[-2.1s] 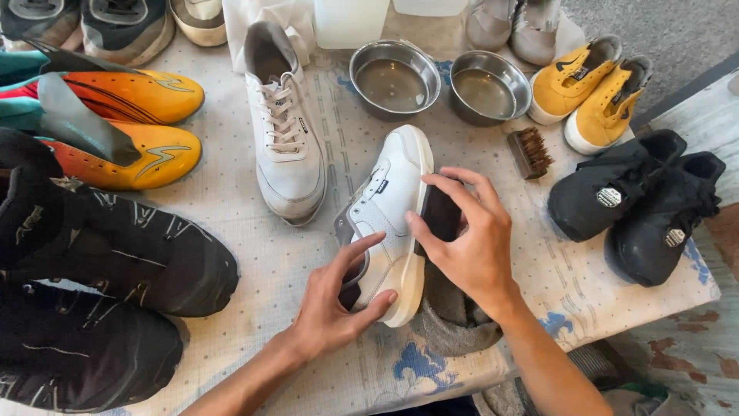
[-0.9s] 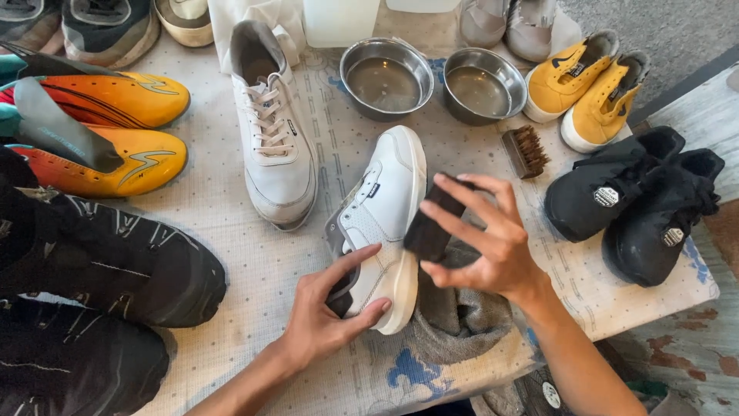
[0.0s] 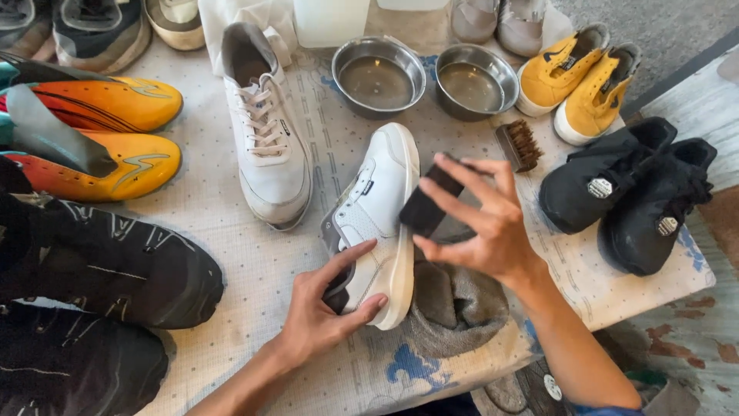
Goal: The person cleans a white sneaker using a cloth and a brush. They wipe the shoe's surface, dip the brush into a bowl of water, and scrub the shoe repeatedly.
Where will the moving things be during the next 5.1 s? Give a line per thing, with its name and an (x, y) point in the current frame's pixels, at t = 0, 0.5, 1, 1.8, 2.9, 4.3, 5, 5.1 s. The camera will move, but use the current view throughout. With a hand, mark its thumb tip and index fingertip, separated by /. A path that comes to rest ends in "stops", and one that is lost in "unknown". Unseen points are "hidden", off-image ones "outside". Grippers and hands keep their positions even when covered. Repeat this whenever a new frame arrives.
black rectangular brush: (433, 198) (429, 205) (428, 214) (433, 194) (439, 165) (437, 166) (427, 202) (432, 175)
right hand: (412, 246)/(424, 188) (413, 247)/(423, 191) (411, 249)/(422, 192) (412, 243)/(422, 190) (416, 207)/(428, 153) (415, 216)/(428, 163) (415, 242)/(425, 189) (413, 230)/(428, 177)

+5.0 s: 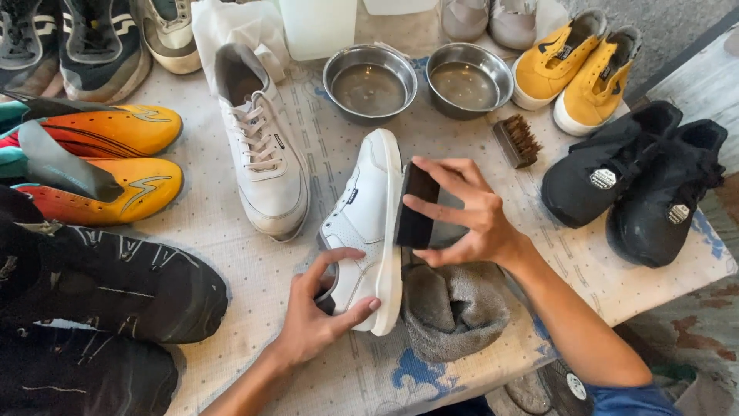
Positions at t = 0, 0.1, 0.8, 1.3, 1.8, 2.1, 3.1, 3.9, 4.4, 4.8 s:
black rectangular brush: (417, 206) (420, 179) (413, 205) (413, 204) (419, 190) (424, 170) (418, 145) (415, 142) (415, 167) (415, 168)
right hand: (409, 246)/(412, 194) (407, 235)/(415, 181) (404, 248)/(404, 190) (404, 252)/(404, 195) (407, 247)/(416, 192) (409, 216)/(419, 162) (412, 193)/(404, 140) (416, 190)/(398, 141) (414, 212)/(395, 161) (411, 218)/(392, 164)

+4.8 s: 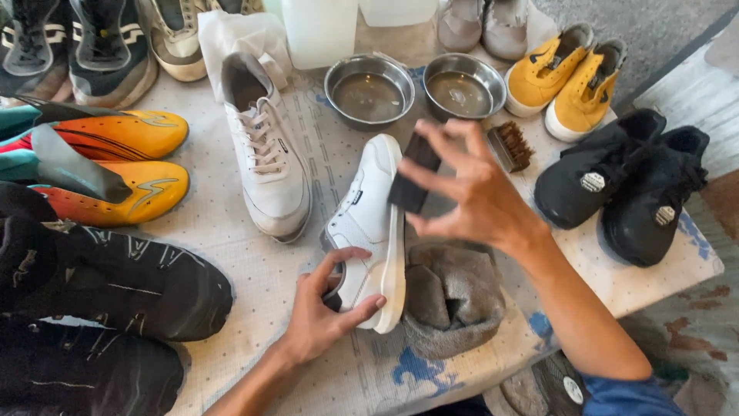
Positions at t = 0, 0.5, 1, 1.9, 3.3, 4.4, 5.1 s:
black rectangular brush: (415, 172) (419, 163) (417, 185) (415, 197) (420, 162) (417, 182) (407, 225)
right hand: (410, 221)/(393, 168) (405, 212)/(402, 160) (411, 224)/(403, 176) (410, 237)/(406, 183) (408, 201)/(408, 160) (408, 231)/(406, 184) (401, 257)/(387, 210)

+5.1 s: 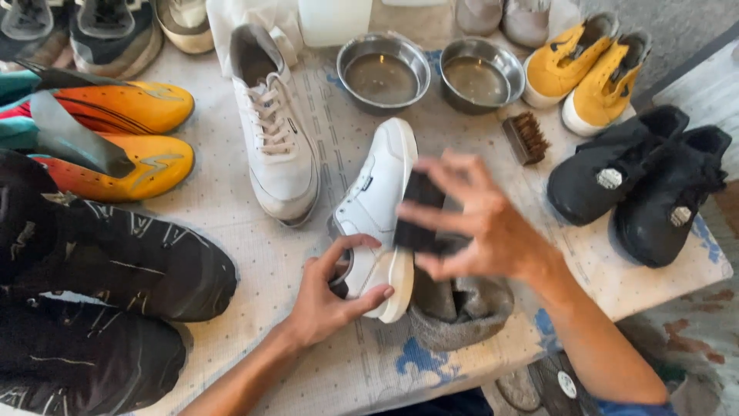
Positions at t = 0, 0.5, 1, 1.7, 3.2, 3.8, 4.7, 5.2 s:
black rectangular brush: (420, 210) (426, 194) (430, 201) (420, 241) (429, 208) (427, 227) (424, 254) (421, 268)
left hand: (390, 285)/(377, 246) (391, 285)/(378, 244) (391, 287)/(379, 246) (394, 298)/(380, 244) (375, 271)/(375, 245) stops
right hand: (411, 243)/(402, 194) (415, 242)/(405, 193) (408, 252)/(409, 202) (410, 278)/(403, 227) (416, 266)/(423, 217) (414, 277)/(417, 227) (417, 293)/(412, 249) (416, 307)/(407, 263)

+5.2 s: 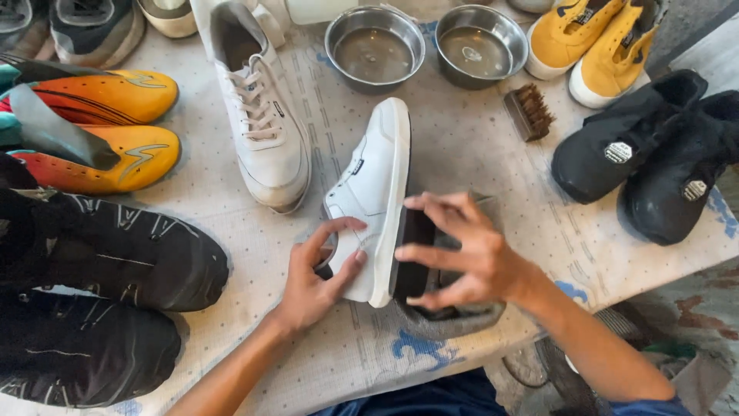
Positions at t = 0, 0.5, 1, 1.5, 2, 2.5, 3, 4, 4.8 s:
black rectangular brush: (413, 254) (413, 267) (412, 267) (416, 235) (424, 165) (431, 120) (428, 104) (427, 99) (433, 98)
right hand: (409, 294)/(399, 249) (414, 307)/(401, 265) (400, 298)/(401, 246) (401, 276)/(403, 220) (417, 225)/(412, 173) (422, 175)/(418, 122) (427, 156)/(419, 109) (425, 138)/(412, 95) (428, 131)/(419, 92)

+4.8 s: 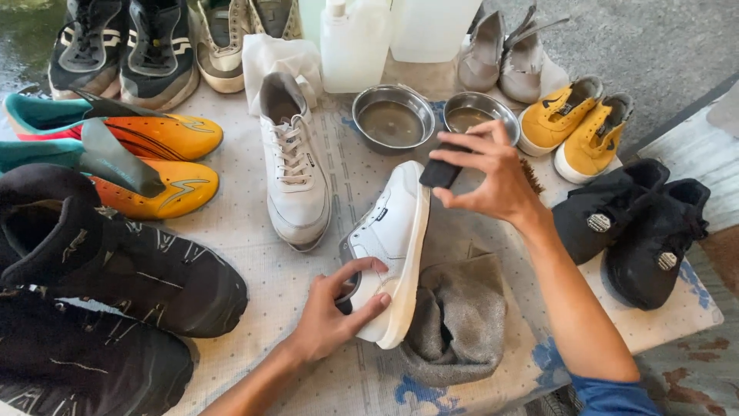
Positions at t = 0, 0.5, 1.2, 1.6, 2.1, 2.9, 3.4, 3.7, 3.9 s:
black rectangular brush: (445, 164) (441, 165) (444, 162) (444, 179) (445, 188) (442, 187) (439, 173) (435, 165) (430, 150)
right hand: (438, 191)/(434, 158) (434, 192)/(428, 160) (437, 190)/(433, 153) (440, 199)/(431, 165) (440, 210)/(432, 169) (437, 210)/(431, 170) (435, 195)/(426, 163) (435, 192)/(421, 159) (432, 178)/(418, 153)

